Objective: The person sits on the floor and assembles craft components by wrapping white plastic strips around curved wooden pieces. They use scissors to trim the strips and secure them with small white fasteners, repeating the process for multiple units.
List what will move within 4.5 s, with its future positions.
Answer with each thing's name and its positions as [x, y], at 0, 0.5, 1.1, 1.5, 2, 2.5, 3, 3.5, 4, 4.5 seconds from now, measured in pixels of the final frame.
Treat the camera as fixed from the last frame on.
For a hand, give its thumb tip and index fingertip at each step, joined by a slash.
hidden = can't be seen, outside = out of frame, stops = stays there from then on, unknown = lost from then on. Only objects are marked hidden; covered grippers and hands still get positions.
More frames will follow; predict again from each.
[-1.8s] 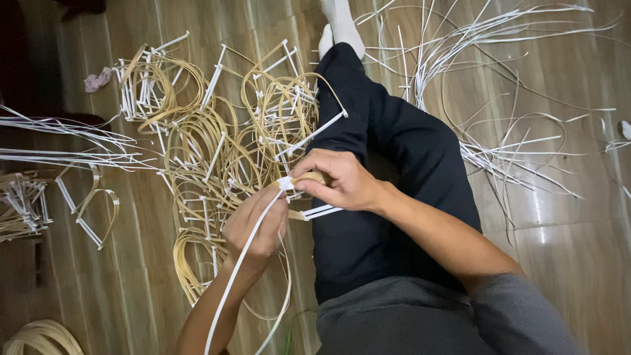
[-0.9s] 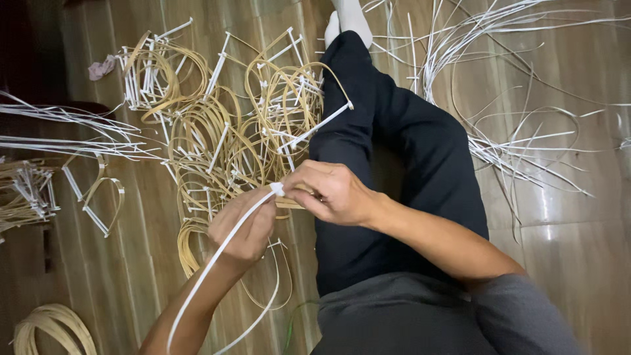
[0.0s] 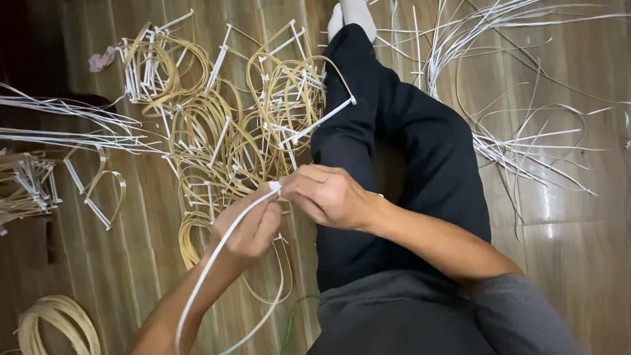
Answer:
curved wooden frame with white crossbars: [283, 191] [284, 197] [286, 199] [286, 201] stops
white plastic strip: [202, 276] [202, 276] [205, 282] [205, 290] [213, 290] [180, 305] [199, 299] [195, 304] [215, 302] [261, 279]
left hand: [271, 209]/[269, 206] [270, 210]/[267, 209] [272, 214]/[269, 214] [274, 219]/[271, 219] [272, 214]/[272, 202] [271, 215]/[273, 200] [269, 217]/[269, 206] [267, 221]/[271, 208] [272, 225]/[273, 214] [270, 205]/[273, 196]
right hand: [290, 198]/[286, 192] [290, 199]/[286, 193] [291, 204]/[288, 197] [291, 206]/[288, 200] [292, 206]/[288, 200] [291, 206]/[288, 200] [292, 209]/[288, 201] [299, 216]/[290, 211] [301, 218]/[294, 214] [304, 215]/[300, 210]

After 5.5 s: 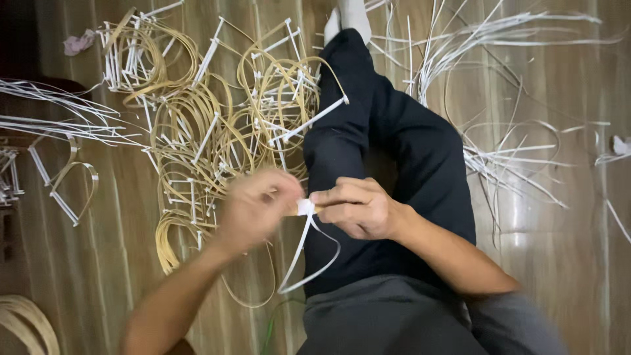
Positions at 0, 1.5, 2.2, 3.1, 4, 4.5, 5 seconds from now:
curved wooden frame with white crossbars: [308, 207] [310, 202] [347, 223] [355, 202] [354, 204] [314, 174] [278, 198]
white plastic strip: [291, 271] [260, 176] [271, 284] [273, 276] [278, 290] [292, 198] [366, 227]
left hand: [263, 177]/[272, 173] [302, 187]/[303, 192] [325, 229]/[326, 219] [326, 212]/[333, 202] [323, 220]/[324, 213] [247, 164]/[250, 163] [341, 188]/[347, 172]
right hand: [322, 211]/[323, 211] [338, 211]/[327, 214] [353, 213]/[353, 199] [331, 222]/[328, 243] [324, 225]/[324, 249] [350, 253]/[342, 243] [355, 197]/[343, 176]

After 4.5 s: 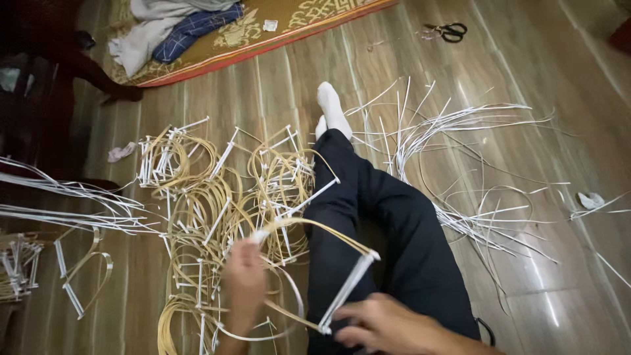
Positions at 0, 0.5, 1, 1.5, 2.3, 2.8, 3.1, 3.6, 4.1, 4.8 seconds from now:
curved wooden frame with white crossbars: [311, 256] [278, 280] [287, 278] [297, 266] [293, 285] [295, 335] [296, 346] outside [298, 354] [293, 351]
white plastic strip: [291, 281] [361, 305] [361, 319] [322, 279] [311, 317] [307, 315] [314, 321] [312, 324] [316, 324] [308, 326]
left hand: [251, 249]/[254, 249] [335, 269]/[339, 254] [357, 289]/[359, 265] [293, 276]/[298, 279] [229, 291]/[229, 286] [368, 324]/[359, 326] [371, 324]/[372, 310] [372, 322]/[373, 312] [375, 326]/[370, 322] [373, 308]/[368, 300]
right hand: [347, 331]/[339, 323] [346, 273]/[335, 255] [363, 283]/[354, 277] [375, 269]/[365, 264] [369, 272]/[361, 268] [383, 308]/[372, 301] [388, 314]/[378, 306] [387, 322]/[376, 313] [387, 327]/[377, 316] [387, 323]/[374, 311]

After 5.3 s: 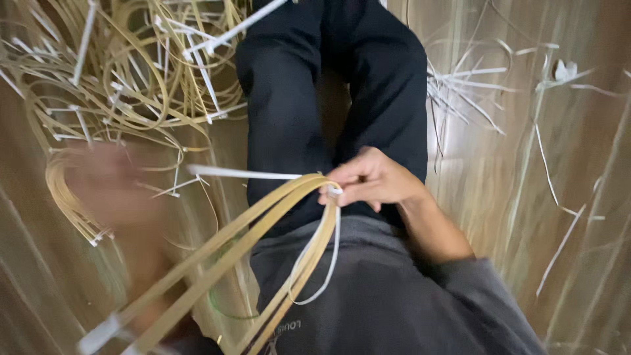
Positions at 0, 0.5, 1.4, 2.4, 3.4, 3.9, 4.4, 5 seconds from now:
curved wooden frame with white crossbars: [242, 266] [250, 276] [267, 273] [253, 260] [226, 268] [227, 253] [213, 199] [166, 70]
white plastic strip: [271, 176] [319, 269] [226, 190] [231, 191] [303, 132] [221, 147] [90, 91] [194, 26]
left hand: [255, 177]/[241, 150] [302, 205]/[308, 192] [310, 205]/[302, 193] [302, 190]/[301, 176] [272, 148]/[274, 158] [226, 143]/[226, 126] [111, 138]/[136, 149] [125, 149]/[140, 147]
right hand: [337, 199]/[321, 187] [332, 201]/[314, 186] [330, 199]/[313, 188] [318, 198]/[303, 189] [288, 202]/[279, 203] [294, 187]/[280, 184] [395, 138]/[391, 115] [417, 182]/[416, 181]

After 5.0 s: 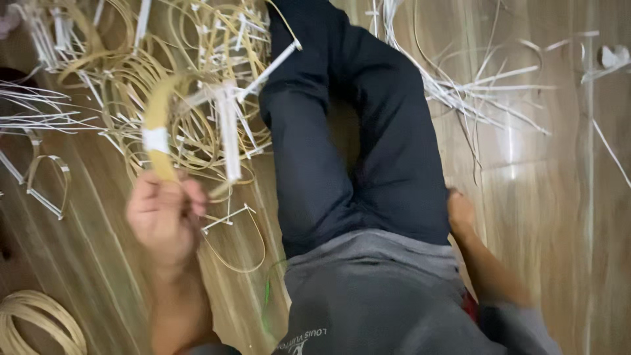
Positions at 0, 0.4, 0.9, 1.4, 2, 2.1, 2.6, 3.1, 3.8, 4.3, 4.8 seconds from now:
curved wooden frame with white crossbars: [187, 128] [215, 138] [219, 144] [204, 144] [203, 138] [204, 134] [203, 131] [185, 151] [241, 136] [250, 155] [295, 145]
white plastic strip: [202, 97] [244, 146] [253, 140] [260, 159] [260, 161] [262, 160] [264, 157] [253, 197] [278, 164] [299, 148] [448, 49]
black scissors: hidden [450, 195] [467, 135] [254, 249] [244, 233] [241, 227] [243, 222] [458, 152] [444, 181] stops
left hand: [166, 183]/[176, 181] [214, 188]/[211, 169] [229, 190]/[213, 175] [210, 189]/[192, 181] [216, 192]/[190, 181] [223, 190]/[190, 180] [215, 188]/[182, 179] [169, 205]/[147, 179] [275, 206]/[245, 174] [278, 208]/[245, 163] [281, 195]/[276, 168]
right hand: [451, 188]/[451, 188] [444, 197]/[451, 192] [446, 165]/[465, 150] [252, 271]/[278, 276] [237, 244]/[264, 270] [234, 237]/[264, 267] [251, 214]/[277, 246] [445, 150]/[451, 158] [343, 153]/[330, 135] [328, 155]/[322, 150] [407, 75]/[373, 69]

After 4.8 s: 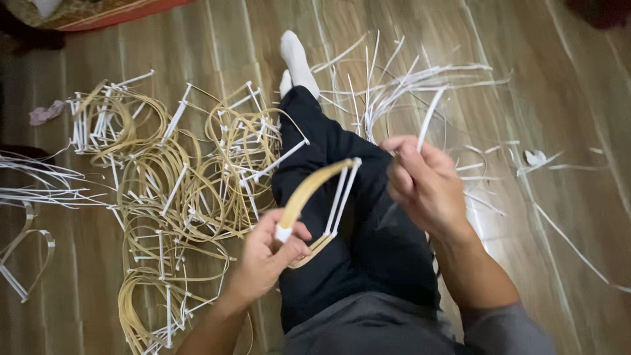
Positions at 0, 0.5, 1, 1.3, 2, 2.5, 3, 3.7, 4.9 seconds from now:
curved wooden frame with white crossbars: [315, 205] [316, 203] [317, 207] [318, 205] [321, 206] [302, 200] [307, 190] [314, 197] [281, 196]
white plastic strip: [422, 138] [327, 184] [357, 218] [352, 198] [273, 248] [295, 232] [359, 228] [353, 229] [348, 209]
left hand: [302, 246]/[299, 224] [311, 229]/[319, 227] [307, 246]/[306, 256] [308, 250]/[312, 253] [302, 233]/[305, 241] [271, 221]/[281, 232] [288, 221]/[293, 227] [305, 227]/[306, 233] [296, 235]/[289, 238]
right hand: [399, 152]/[377, 149] [338, 204]/[325, 201] [335, 189]/[335, 201] [335, 188]/[331, 200] [323, 248]/[332, 268] [393, 229]/[405, 254] [419, 200]/[419, 186] [330, 231]/[332, 250] [320, 214]/[316, 215]

